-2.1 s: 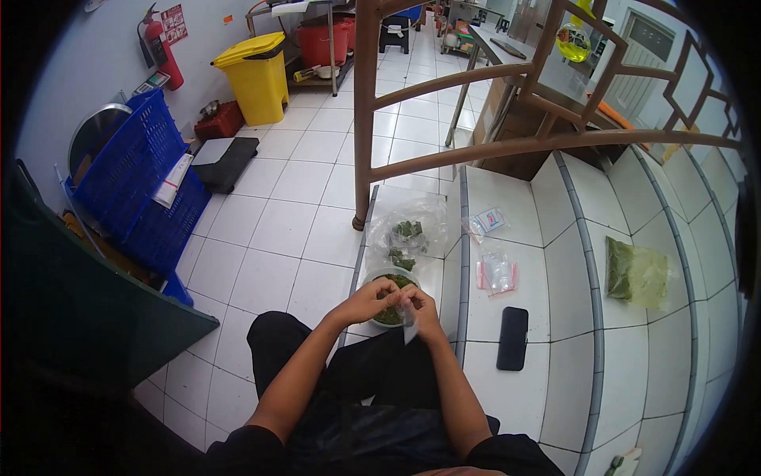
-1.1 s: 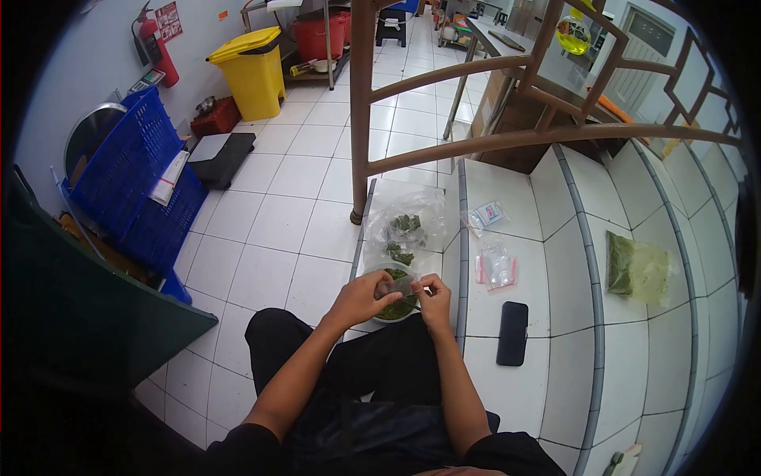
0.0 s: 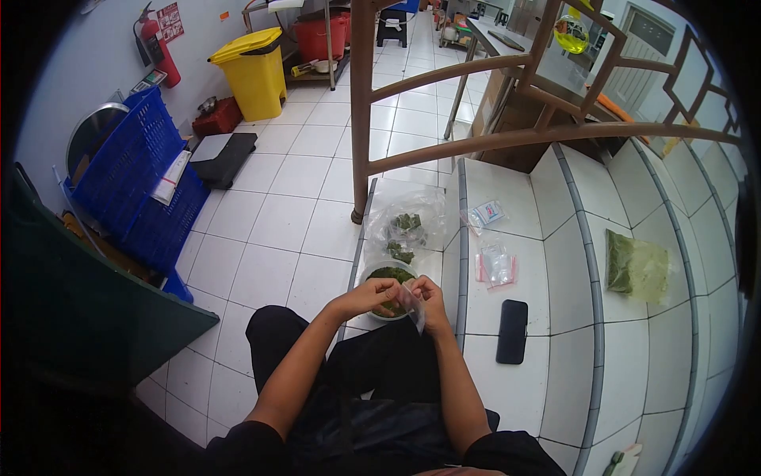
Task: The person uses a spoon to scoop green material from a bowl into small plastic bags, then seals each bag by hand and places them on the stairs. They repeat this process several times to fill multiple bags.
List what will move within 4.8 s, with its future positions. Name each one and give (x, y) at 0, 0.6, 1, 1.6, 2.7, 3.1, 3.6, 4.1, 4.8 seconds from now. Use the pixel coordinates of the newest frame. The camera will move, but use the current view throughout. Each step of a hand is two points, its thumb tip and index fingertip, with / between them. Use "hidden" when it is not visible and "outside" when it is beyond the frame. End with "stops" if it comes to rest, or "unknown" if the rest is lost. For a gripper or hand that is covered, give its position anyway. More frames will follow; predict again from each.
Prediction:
black long-handled spoon: hidden (394, 293) (395, 292) (389, 292) (394, 292) (398, 292) (422, 278) (424, 282) (411, 289)
small clear zip bag: (411, 305) (365, 286) (360, 282) (360, 302) (365, 317) (366, 317) (367, 283) (386, 287) (382, 289)
left hand: (401, 286)/(400, 300) (361, 277)/(352, 277) (362, 273)/(355, 273) (361, 302)/(357, 297) (365, 315)/(364, 310) (365, 314)/(364, 310) (363, 278)/(359, 273) (387, 285)/(383, 280) (384, 285)/(378, 279)
right hand: (411, 288)/(407, 289) (418, 287)/(425, 277) (409, 298)/(426, 291) (396, 298)/(400, 291) (396, 284)/(390, 292) (401, 281)/(392, 292) (436, 267)/(421, 276) (434, 278)/(425, 278) (412, 292)/(409, 286)

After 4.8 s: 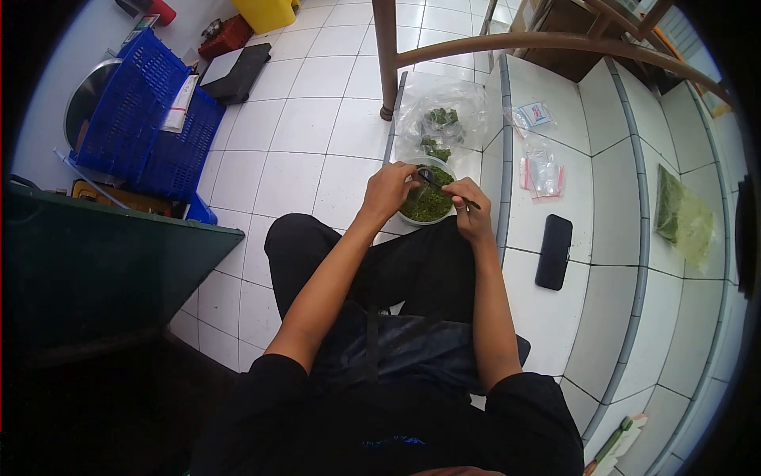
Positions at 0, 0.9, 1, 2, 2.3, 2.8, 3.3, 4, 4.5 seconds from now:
black long-handled spoon: (449, 190) (450, 172) stops
right hand: (450, 194)/(447, 187) (432, 192)/(439, 184) (432, 191)/(438, 185) (430, 194)/(435, 190) (436, 190)/(441, 186) (433, 193)/(436, 187) (437, 186)/(441, 182) (432, 191)/(437, 187) (433, 191)/(438, 187)

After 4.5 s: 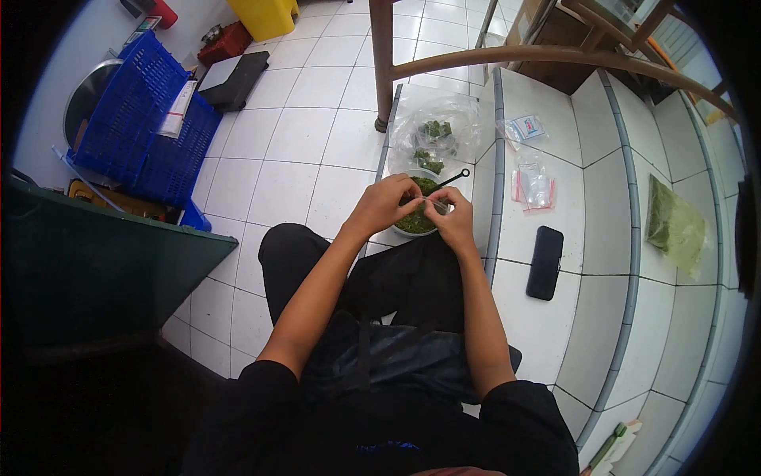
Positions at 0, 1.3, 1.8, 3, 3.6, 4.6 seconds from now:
left hand: (419, 203)/(415, 196) (404, 184)/(398, 180) (401, 199)/(382, 206) (420, 206)/(416, 196) (422, 198)/(409, 192) (430, 198)/(431, 212)
right hand: (425, 203)/(430, 199) (430, 197)/(434, 199) (463, 181)/(477, 168) (431, 199)/(428, 197) (429, 200)/(431, 198) (439, 197)/(429, 210)

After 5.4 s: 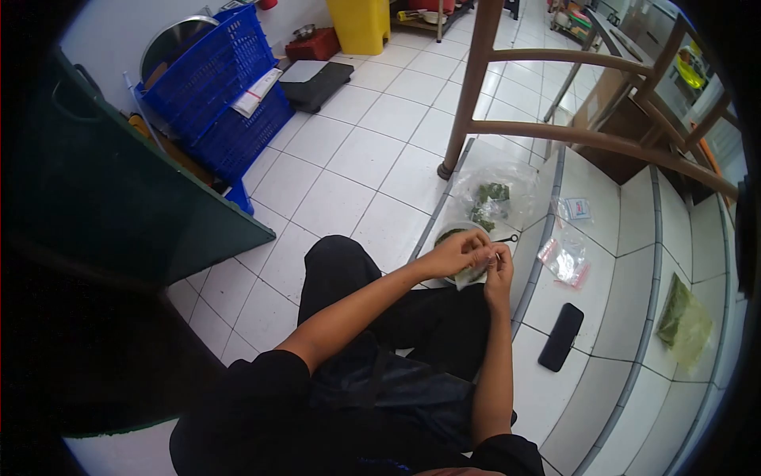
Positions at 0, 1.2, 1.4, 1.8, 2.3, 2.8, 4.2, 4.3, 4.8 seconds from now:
black long-handled spoon: (493, 242) (493, 242) (485, 244) (478, 252) (495, 248) (495, 256) (514, 250) (515, 252) (488, 259)
small clear zip bag: (476, 270) (458, 237) (456, 239) (458, 240) (448, 254) (440, 268) (468, 245) stops
left hand: (489, 248)/(487, 249) (453, 219)/(452, 217) (452, 220)/(452, 218) (455, 227)/(451, 223) (449, 247)/(444, 241) (441, 263)/(437, 260) (465, 244)/(466, 238) stops
right hand: (489, 253)/(486, 253) (483, 257)/(493, 238) (484, 251)/(492, 234) (478, 250)/(489, 250) (496, 250)/(494, 246) (489, 254)/(491, 254) (527, 249)/(518, 248) (526, 252)/(519, 249) (487, 262)/(490, 258)

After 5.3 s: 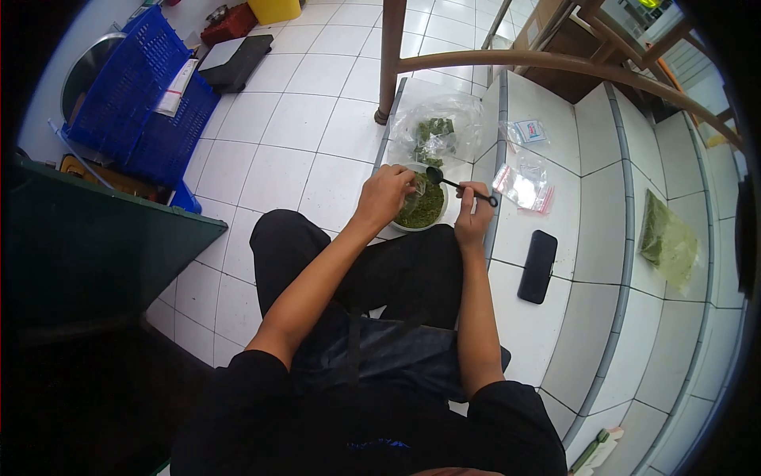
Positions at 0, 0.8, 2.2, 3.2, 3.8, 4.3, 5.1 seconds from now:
black long-handled spoon: (460, 188) (442, 191) stops
small clear zip bag: (414, 192) (419, 192) (418, 207) (423, 203) (422, 201) (418, 202) (427, 107)
left hand: (411, 189)/(410, 182) (416, 186)/(412, 181) (417, 199)/(413, 193) (421, 197)/(417, 190) (418, 196)/(415, 189) (415, 197)/(411, 189) (407, 197)/(394, 196)
right hand: (464, 189)/(458, 186) (425, 198)/(432, 189) (423, 201)/(428, 196) (432, 200)/(434, 193) (430, 198)/(432, 191) (428, 196)/(431, 191) (483, 187)/(489, 174)

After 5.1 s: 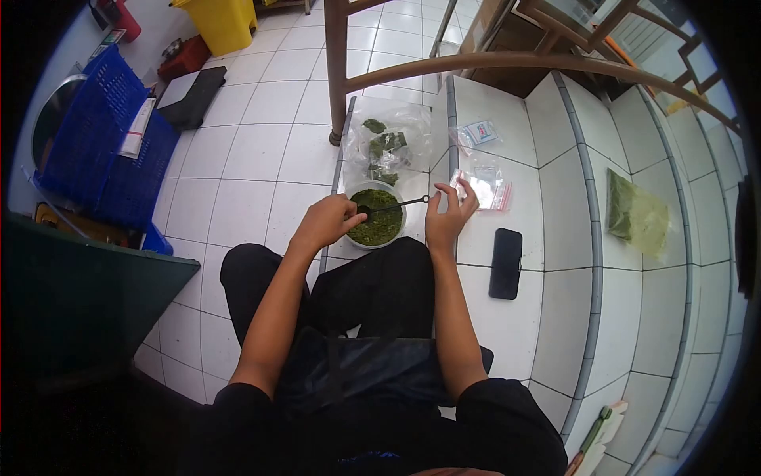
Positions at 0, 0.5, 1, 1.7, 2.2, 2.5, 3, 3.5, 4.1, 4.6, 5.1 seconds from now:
small clear zip bag: hidden (453, 189) (455, 190) (484, 193) (376, 213) (372, 209) (370, 210) (382, 199) (377, 202) (382, 219) (371, 226)
left hand: (363, 216)/(351, 216) (368, 221)/(354, 222) (370, 227)/(356, 226) (369, 230)/(356, 227) (373, 207)/(379, 189) (370, 201)/(366, 194) (368, 203)/(366, 197) (379, 209)/(375, 199) (373, 207)/(368, 205) (381, 204)/(386, 219) (370, 215)/(364, 227)
right hand: (438, 195)/(441, 182) (445, 196)/(457, 181) (451, 198)/(460, 185) (476, 196)/(478, 190) (379, 213)/(381, 211) (380, 209)/(377, 204) (374, 211)/(374, 208) (385, 205)/(388, 203) (374, 213)/(378, 214) (382, 210)/(369, 216) (371, 217)/(377, 223)

